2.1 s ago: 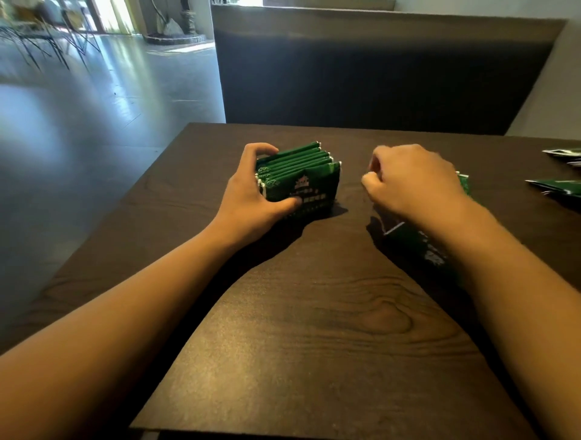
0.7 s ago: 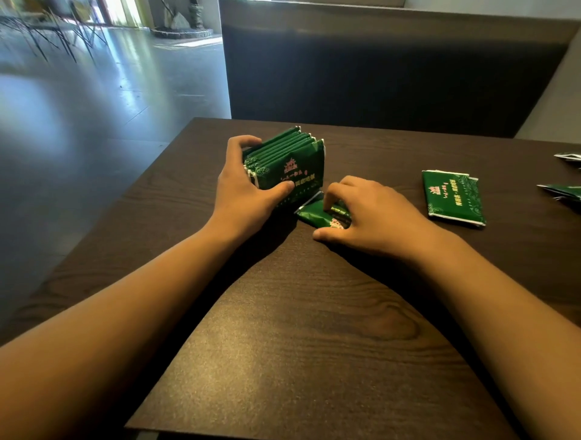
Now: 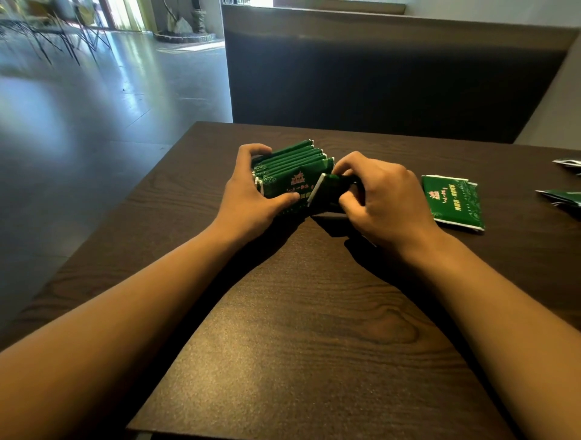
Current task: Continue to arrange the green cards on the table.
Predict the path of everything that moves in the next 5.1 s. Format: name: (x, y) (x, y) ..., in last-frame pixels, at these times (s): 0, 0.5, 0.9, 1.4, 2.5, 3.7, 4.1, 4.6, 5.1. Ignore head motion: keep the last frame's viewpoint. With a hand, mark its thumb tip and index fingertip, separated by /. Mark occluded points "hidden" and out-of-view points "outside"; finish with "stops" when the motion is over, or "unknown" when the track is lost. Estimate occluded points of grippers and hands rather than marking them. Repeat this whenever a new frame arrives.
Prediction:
stack of green packets: (291, 175) (300, 177) (304, 178) (308, 181) (308, 183) (291, 172) (320, 168) (362, 177) (367, 188)
green packet: (334, 193) (334, 201) (313, 197) (311, 199) (315, 201) (297, 183) hidden hidden hidden
green packet: (453, 202) (453, 202) (453, 202) (453, 202) (389, 193) (376, 194) (366, 190) (376, 192) (367, 203)
left hand: (296, 196)/(273, 153) (312, 205)/(288, 154) (309, 209)/(288, 154) (312, 211)/(291, 154) (307, 207)/(287, 157) (293, 189)/(265, 148) (332, 191)/(304, 147) (360, 200)/(345, 149) (359, 211)/(345, 144)
right hand: (344, 190)/(338, 174) (343, 193)/(333, 179) (317, 194)/(321, 165) (320, 193)/(328, 154) (352, 205)/(375, 184) (381, 178)/(380, 169) (371, 175)/(370, 164) (391, 148)/(400, 133) (406, 139)/(381, 151)

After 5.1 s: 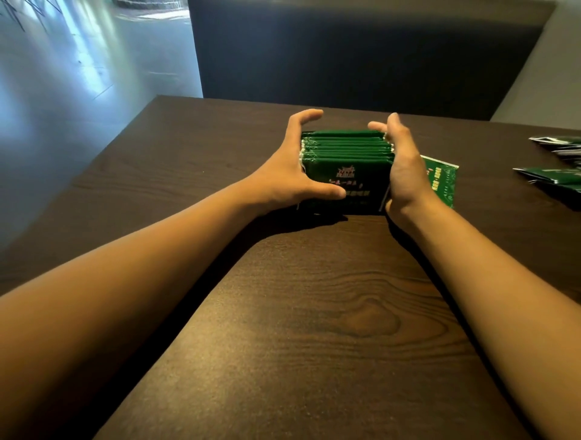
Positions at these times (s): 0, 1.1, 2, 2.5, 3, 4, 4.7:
stack of green packets: (346, 169) (320, 147) (305, 139) (305, 137) (314, 138) (352, 168) (348, 165)
green packet: (346, 185) (324, 158) (311, 149) (310, 146) hidden hidden hidden
green packet: (438, 181) (371, 168) (355, 178) (358, 183) (349, 174) (352, 186) (346, 183)
left hand: (338, 194)/(322, 120) (319, 163)/(291, 118) (311, 154)/(276, 113) (310, 153)/(274, 113) (321, 164)/(291, 119) (334, 190)/(314, 113) (334, 192)/(314, 113)
right hand: (388, 113)/(361, 127) (353, 182)/(357, 157) (346, 190)/(343, 156) (375, 160)/(368, 160) (358, 159)/(354, 148) (408, 108)/(382, 114) (346, 185)/(366, 113)

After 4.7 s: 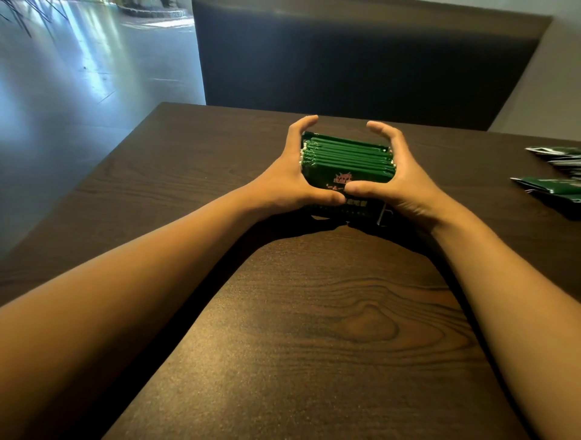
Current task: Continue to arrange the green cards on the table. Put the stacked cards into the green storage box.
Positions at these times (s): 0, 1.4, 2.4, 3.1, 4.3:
stack of green packets: (348, 173) hidden hidden hidden outside

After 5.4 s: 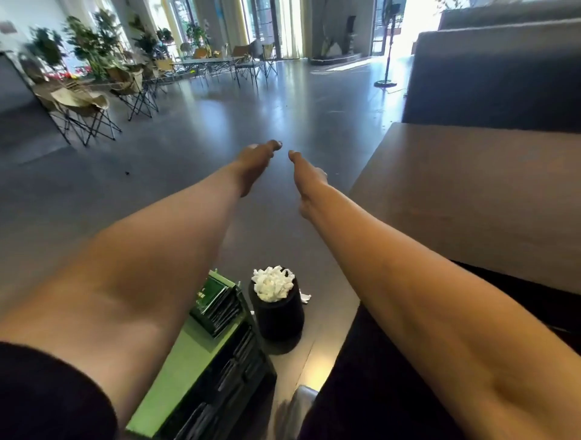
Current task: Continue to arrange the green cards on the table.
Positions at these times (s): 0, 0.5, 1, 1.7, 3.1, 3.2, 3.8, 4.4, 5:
green packet: hidden hidden hidden hidden (566, 148) outside (538, 160) (511, 148) (498, 157)
left hand: (281, 144)/(277, 157) (487, 122)/(475, 133) outside outside outside/(579, 157) outside (522, 169)/(523, 143) (502, 153)/(502, 140) (499, 146)/(498, 145)
right hand: (284, 148)/(308, 177) (536, 120)/(531, 139) outside outside outside outside (552, 160)/(563, 142) (532, 152)/(552, 127) (539, 177)/(558, 139)

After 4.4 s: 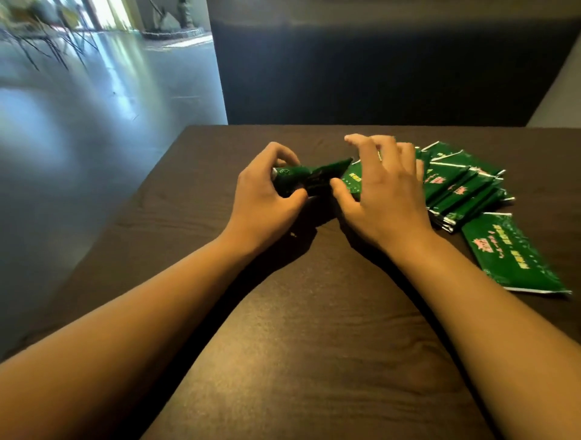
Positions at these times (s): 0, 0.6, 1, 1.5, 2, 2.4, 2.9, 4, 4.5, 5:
green packet: (310, 178) (300, 191) (293, 183) (291, 180) (303, 179) (298, 172) (301, 175) (292, 171) (299, 177) (306, 178)
green packet: (356, 179) (356, 183) (358, 181) (368, 172) (316, 196) (303, 187) (305, 189) (297, 187) (292, 203) hidden
green packet: hidden hidden hidden hidden (383, 167) (383, 167) (369, 179) (377, 183) (340, 214) (326, 215)
left hand: (301, 186)/(295, 166) (295, 176)/(296, 172) (284, 168)/(290, 166) (275, 165)/(286, 163) (318, 190)/(314, 176) (292, 189)/(286, 171) (294, 188)/(289, 173) (288, 185)/(278, 167) (298, 184)/(300, 178) (315, 201)/(308, 177)
right hand: (337, 178)/(352, 138) (354, 207)/(363, 152) (373, 195)/(375, 146) (400, 166)/(392, 168) (325, 192)/(330, 168) (365, 186)/(381, 150) (355, 193)/(383, 177) (394, 175)/(391, 161) (348, 188)/(346, 170) (327, 201)/(332, 166)

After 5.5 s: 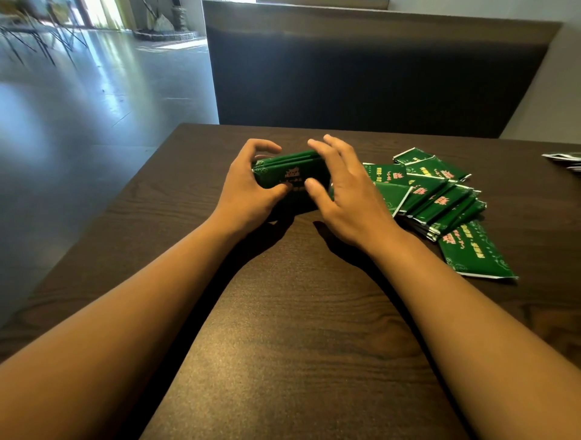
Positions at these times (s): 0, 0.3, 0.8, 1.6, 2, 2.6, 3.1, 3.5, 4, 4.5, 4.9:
green packet: (293, 182) (292, 183) (292, 186) (286, 181) (277, 190) hidden hidden hidden hidden hidden hidden
green packet: (390, 198) (347, 190) (346, 195) (354, 174) (313, 181) (298, 185) (300, 186) (298, 185) (296, 183) (292, 180) (282, 176)
green packet: (386, 174) (386, 174) (386, 174) (386, 174) (386, 174) (386, 174) (366, 179) (360, 184) (353, 174) (363, 164) (317, 191)
left hand: (288, 184)/(279, 151) (285, 183)/(270, 148) (286, 184)/(271, 151) (277, 178)/(266, 152) (288, 158)/(280, 154) (295, 193)/(285, 151) (290, 187)/(280, 154) (289, 187)/(280, 156) (289, 186)/(279, 156) (285, 183)/(274, 156) (288, 186)/(279, 159)
right hand: (308, 178)/(312, 140) (348, 183)/(366, 152) (343, 196)/(370, 179) (378, 159)/(372, 163) (334, 186)/(322, 160) (313, 204)/(306, 149) (351, 180)/(371, 158) (346, 197)/(370, 169) (361, 183)/(367, 146) (386, 162)/(378, 158) (338, 180)/(337, 176)

